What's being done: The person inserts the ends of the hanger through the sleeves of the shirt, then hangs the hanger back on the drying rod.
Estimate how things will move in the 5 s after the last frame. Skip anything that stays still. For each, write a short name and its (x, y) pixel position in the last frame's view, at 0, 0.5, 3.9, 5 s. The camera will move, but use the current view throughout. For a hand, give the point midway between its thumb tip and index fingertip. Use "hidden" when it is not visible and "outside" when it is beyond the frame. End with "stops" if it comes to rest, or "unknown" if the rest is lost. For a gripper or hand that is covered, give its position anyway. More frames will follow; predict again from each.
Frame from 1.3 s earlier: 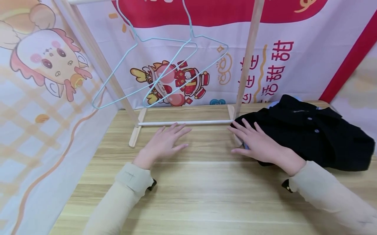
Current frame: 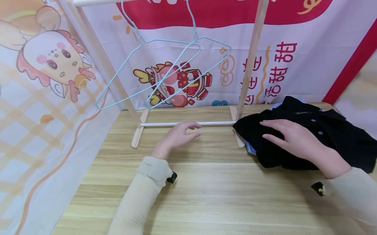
left hand: (199, 130) (209, 126) (259, 130) (255, 128)
right hand: (260, 131) (284, 120) (337, 129) (336, 123)

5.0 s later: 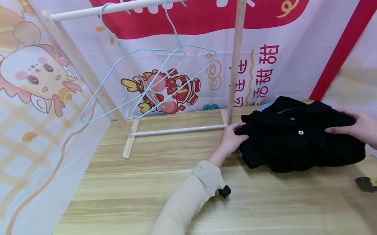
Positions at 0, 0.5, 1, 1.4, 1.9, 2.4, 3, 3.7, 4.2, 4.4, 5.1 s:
black button-up shirt: (298, 136) (301, 137) (298, 142) (299, 145) (300, 147) (300, 146) (298, 144) (284, 140) (256, 136) (245, 137) (204, 149)
left hand: (244, 130) (243, 124) (243, 130) (245, 129) (250, 133) (249, 132) (246, 129) (229, 125) (204, 122) (193, 123) (158, 137)
right hand: (321, 120) (331, 118) (329, 126) (328, 136) (324, 144) (327, 140) (328, 133) (314, 124) (284, 119) (271, 120) (229, 134)

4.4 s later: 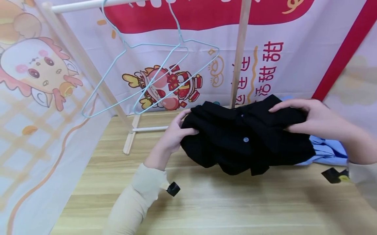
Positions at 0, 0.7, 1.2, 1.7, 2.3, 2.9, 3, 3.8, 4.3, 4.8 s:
black button-up shirt: (246, 136) (204, 146) (189, 156) (190, 157) (198, 158) stops
left hand: (194, 121) (159, 134) (143, 139) (150, 141) (159, 147) (158, 149) (158, 149) (160, 141) (175, 136) (177, 139)
right hand: (274, 118) (231, 132) (217, 141) (219, 141) (223, 142) (224, 146) (224, 147) (225, 136) (215, 127) (215, 130)

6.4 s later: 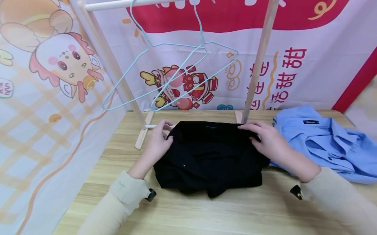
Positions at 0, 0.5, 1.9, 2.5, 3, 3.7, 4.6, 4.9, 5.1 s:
black button-up shirt: (210, 158) (209, 155) (207, 161) (208, 159) (208, 155) (205, 160) (207, 149) (207, 157) (206, 160)
left hand: (170, 131) (157, 127) (160, 141) (158, 138) (159, 136) (159, 134) (152, 125) (156, 134) (161, 135)
right hand: (242, 132) (249, 126) (237, 137) (238, 126) (243, 118) (232, 132) (253, 105) (241, 124) (234, 133)

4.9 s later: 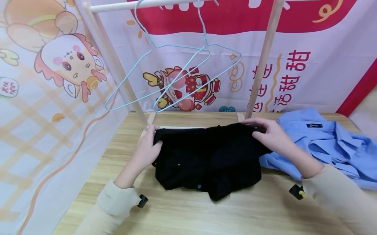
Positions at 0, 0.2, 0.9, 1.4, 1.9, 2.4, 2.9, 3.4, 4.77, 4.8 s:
black button-up shirt: (209, 159) (207, 161) (207, 166) (207, 166) (209, 163) (211, 161) (212, 152) (214, 151) (211, 162) (211, 162)
left hand: (158, 135) (163, 136) (169, 141) (168, 147) (174, 160) (172, 154) (166, 136) (168, 140) (172, 142) (171, 142)
right hand: (243, 126) (236, 135) (231, 154) (230, 156) (241, 134) (249, 125) (260, 112) (265, 110) (243, 133) (243, 133)

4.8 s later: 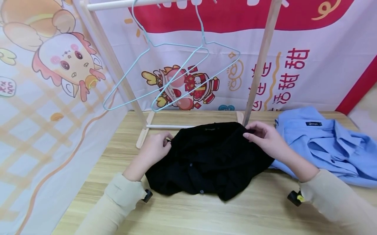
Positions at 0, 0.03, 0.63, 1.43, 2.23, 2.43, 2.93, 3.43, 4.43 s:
black button-up shirt: (210, 161) (210, 160) (210, 160) (208, 156) (211, 150) (212, 149) (212, 154) (212, 153) (210, 156)
left hand: (170, 141) (170, 141) (174, 137) (158, 126) (165, 123) (163, 121) (163, 126) (161, 125) (164, 137)
right hand: (242, 132) (241, 132) (236, 137) (246, 130) (259, 123) (262, 121) (257, 129) (256, 128) (250, 129)

